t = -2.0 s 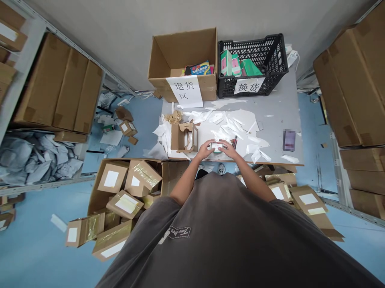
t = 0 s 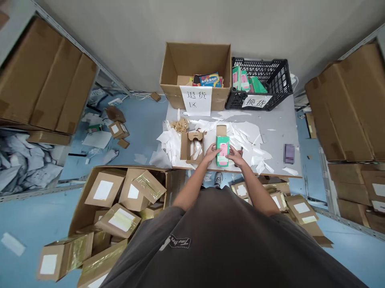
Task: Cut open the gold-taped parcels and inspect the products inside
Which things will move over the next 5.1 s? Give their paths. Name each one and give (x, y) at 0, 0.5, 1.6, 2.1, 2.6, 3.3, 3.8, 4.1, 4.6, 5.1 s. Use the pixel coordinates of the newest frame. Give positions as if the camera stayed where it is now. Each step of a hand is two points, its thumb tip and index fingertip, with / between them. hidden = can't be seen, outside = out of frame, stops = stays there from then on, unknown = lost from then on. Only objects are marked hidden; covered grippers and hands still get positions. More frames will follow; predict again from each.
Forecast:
green and pink product box: (223, 150) (234, 128) (277, 76) (274, 73) stops
open cardboard box with paper filling: (192, 147) (192, 147) (192, 147) (192, 147) (193, 149) (209, 144) (324, 205) (364, 263) (324, 242) hidden
left hand: (222, 148)/(218, 142) (229, 142)/(225, 121) (269, 74)/(259, 63) (218, 104)/(210, 92) (187, 163)/(190, 154) (206, 162)/(206, 162) (298, 209)/(299, 208) (330, 251)/(332, 252) (325, 234)/(335, 225) (242, 192)/(242, 179)
right hand: (224, 156)/(224, 143) (236, 134)/(243, 119) (286, 76)/(290, 72) (247, 95)/(251, 87) (198, 155)/(196, 143) (217, 163)/(216, 163) (307, 220)/(308, 219) (338, 270)/(339, 268) (338, 256)/(352, 254) (273, 191)/(279, 176)

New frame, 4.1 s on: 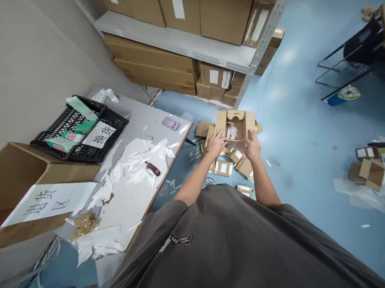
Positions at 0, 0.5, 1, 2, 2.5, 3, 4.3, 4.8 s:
open cardboard box with paper filling: (235, 126) (218, 144) hidden hidden hidden hidden hidden hidden
small gold-taped parcel: outside outside outside outside outside outside (100, 253) (141, 199)
left hand: (227, 143)/(229, 141) (212, 142)/(209, 131) (146, 205)/(131, 202) outside unknown
right hand: (240, 144)/(239, 142) (232, 138)/(234, 128) (154, 176)/(140, 167) outside outside outside (111, 260)/(89, 263) (149, 199)/(138, 198)

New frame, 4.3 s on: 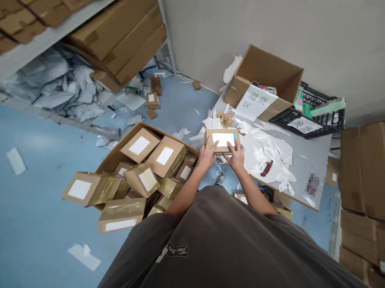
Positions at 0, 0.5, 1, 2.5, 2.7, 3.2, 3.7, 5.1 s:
small gold-taped parcel: (223, 141) (243, 156) (242, 153) (244, 148) (243, 147) (244, 147) (242, 150) (245, 144)
left hand: (214, 155)/(218, 141) (238, 161)/(242, 151) (242, 156)/(233, 146) (243, 144)/(242, 135) (244, 144)/(242, 135) (240, 153)/(243, 144) (239, 150)/(240, 140) (245, 144)/(243, 132)
right hand: (224, 155)/(227, 141) (248, 167)/(247, 157) (252, 154)/(255, 146) (251, 149)/(254, 143) (252, 144)/(251, 140) (249, 157)/(250, 147) (248, 155)/(250, 146) (253, 146)/(256, 136)

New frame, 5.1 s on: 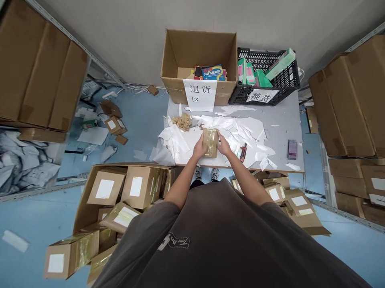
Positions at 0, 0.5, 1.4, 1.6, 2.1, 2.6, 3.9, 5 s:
small gold-taped parcel: (210, 142) (208, 138) (218, 143) (217, 144) (217, 143) (221, 142) (214, 152) (214, 152)
red and black utility knife: (243, 153) (239, 153) (225, 133) (216, 135) (215, 135) hidden (228, 156) (231, 157)
left hand: (208, 144)/(202, 132) (203, 150)/(208, 129) (221, 154)/(210, 135) (220, 153)/(211, 136) (219, 152)/(213, 136) (221, 151)/(213, 136) (218, 161)/(219, 154) (220, 151)/(217, 144)
right hand: (217, 143)/(217, 131) (236, 155)/(238, 145) (227, 137)/(226, 133) (217, 137)/(217, 136) (215, 146)/(216, 140) (229, 159)/(230, 156) stops

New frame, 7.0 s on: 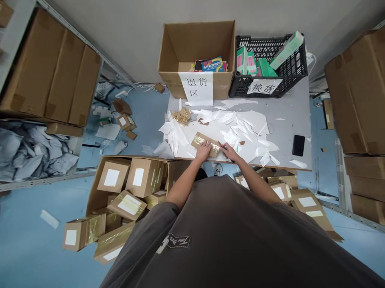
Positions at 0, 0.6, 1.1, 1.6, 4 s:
red and black utility knife: (223, 147) (224, 154) (231, 154) (226, 154) (220, 149)
left hand: (208, 156)/(212, 149) (208, 155)/(212, 147) (213, 151)/(213, 144) (212, 147)/(210, 140) (204, 147)/(202, 145)
right hand: (219, 147)/(221, 149) (220, 154)/(224, 157) (228, 153)/(230, 157) (224, 154)/(223, 152) (216, 146)/(215, 143)

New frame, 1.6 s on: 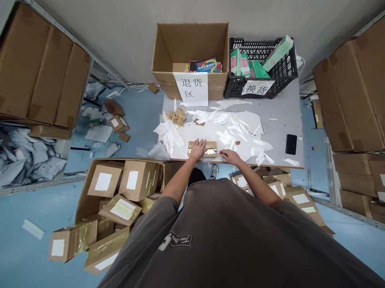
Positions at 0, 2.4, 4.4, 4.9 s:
small gold-taped parcel: (202, 149) (202, 143) (204, 141) (201, 139)
red and black utility knife: (222, 154) (216, 149) (219, 155) (219, 146)
left hand: (209, 148)/(207, 141) (200, 148)/(199, 146) (204, 148)/(199, 134) (203, 151)/(209, 146)
right hand: (221, 155)/(219, 153) (213, 147)/(211, 144) (215, 156)/(217, 157) (212, 147)/(218, 145)

